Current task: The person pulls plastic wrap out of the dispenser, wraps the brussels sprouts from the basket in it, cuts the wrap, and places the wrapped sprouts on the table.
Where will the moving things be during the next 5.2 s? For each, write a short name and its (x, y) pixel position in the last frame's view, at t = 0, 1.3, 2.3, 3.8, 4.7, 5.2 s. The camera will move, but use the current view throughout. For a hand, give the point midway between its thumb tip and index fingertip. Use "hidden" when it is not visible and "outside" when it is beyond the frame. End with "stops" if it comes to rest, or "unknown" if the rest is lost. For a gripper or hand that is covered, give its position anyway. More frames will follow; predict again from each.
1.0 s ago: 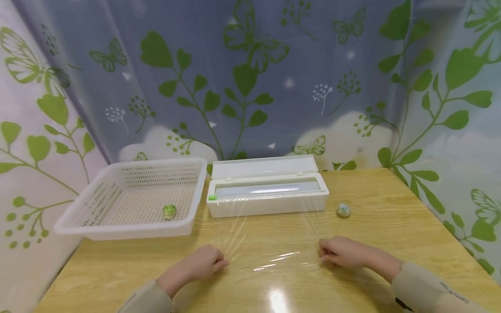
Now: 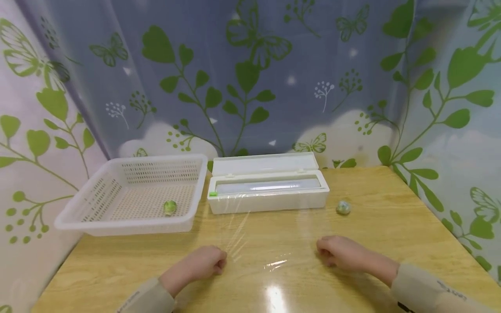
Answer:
left hand: (223, 265) (213, 221) (173, 187) (179, 206) (178, 208) (179, 200)

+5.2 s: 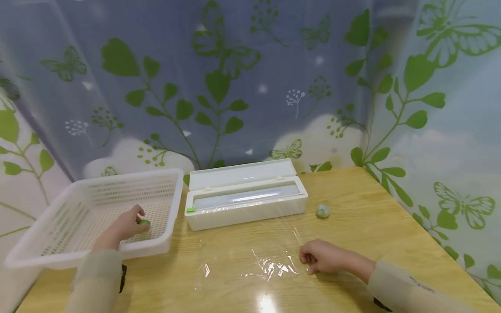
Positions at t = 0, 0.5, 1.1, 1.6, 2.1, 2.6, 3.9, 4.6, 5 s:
green brussels sprout: (144, 224) (141, 203) (232, 229) (254, 252) (253, 255) (252, 255) (243, 252) stops
sheet of clear plastic wrap: (250, 250) (250, 250) (250, 250) (250, 250) (250, 250) (250, 250) (252, 250) (252, 244) (252, 239)
left hand: (154, 218) (152, 198) (238, 223) (260, 246) (259, 249) (257, 249) (212, 283) (215, 279) (213, 264)
right hand: (305, 262) (304, 263) (304, 262) (305, 262) (302, 262) (304, 262) (303, 266) (302, 248) (296, 234)

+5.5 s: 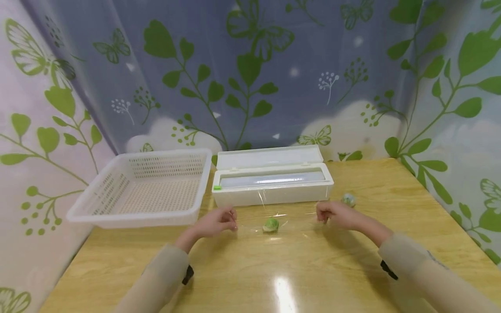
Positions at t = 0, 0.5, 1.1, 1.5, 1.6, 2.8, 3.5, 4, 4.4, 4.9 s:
left hand: (238, 220) (239, 215) (234, 214) (232, 217) (231, 218) (233, 186) (227, 182) stops
right hand: (318, 212) (313, 208) (315, 210) (313, 211) (313, 211) (310, 208) (276, 199) (244, 187) (223, 184) (221, 188)

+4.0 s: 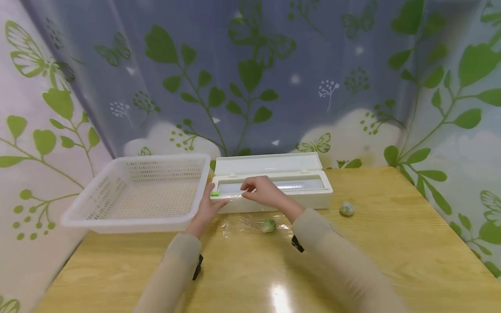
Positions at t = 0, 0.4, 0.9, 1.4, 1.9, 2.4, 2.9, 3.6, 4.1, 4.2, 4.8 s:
green slide cutter tab: (214, 194) (214, 194) (214, 195) (214, 196) hidden hidden hidden (258, 192) (272, 192) (277, 191) (300, 190)
right hand: (242, 192) (221, 190) (219, 193) (217, 194) (222, 195) (227, 195) (238, 193) (257, 192) (271, 192) (277, 192) (298, 189)

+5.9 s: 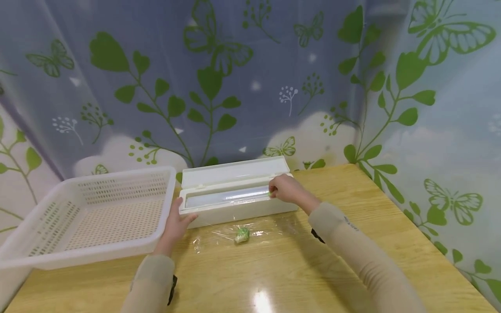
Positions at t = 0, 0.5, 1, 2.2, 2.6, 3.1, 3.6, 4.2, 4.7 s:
green slide cutter tab: (271, 195) (278, 193) (289, 190) (294, 189) hidden hidden hidden (294, 188) (294, 188)
right hand: (269, 194) (277, 193) (285, 190) (291, 189) (291, 190) (281, 195) (276, 205) (280, 222) (279, 226)

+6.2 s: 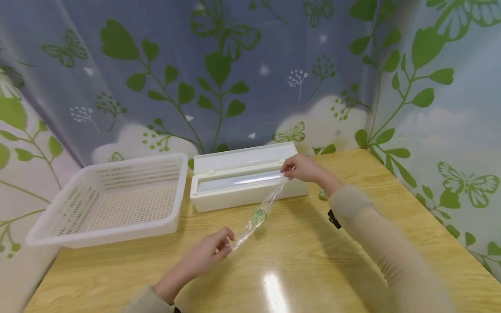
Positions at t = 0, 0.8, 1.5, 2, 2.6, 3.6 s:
green brussels sprout: (259, 217) (259, 236) (262, 239) (256, 233) stops
sheet of clear plastic wrap: (259, 215) (258, 233) (262, 239) (252, 236) (258, 234) (258, 232)
left hand: (235, 241) (261, 271) (257, 240) (257, 230) (256, 228) (258, 224)
right hand: (281, 174) (253, 180) (272, 232) (266, 234) (265, 230) (262, 224)

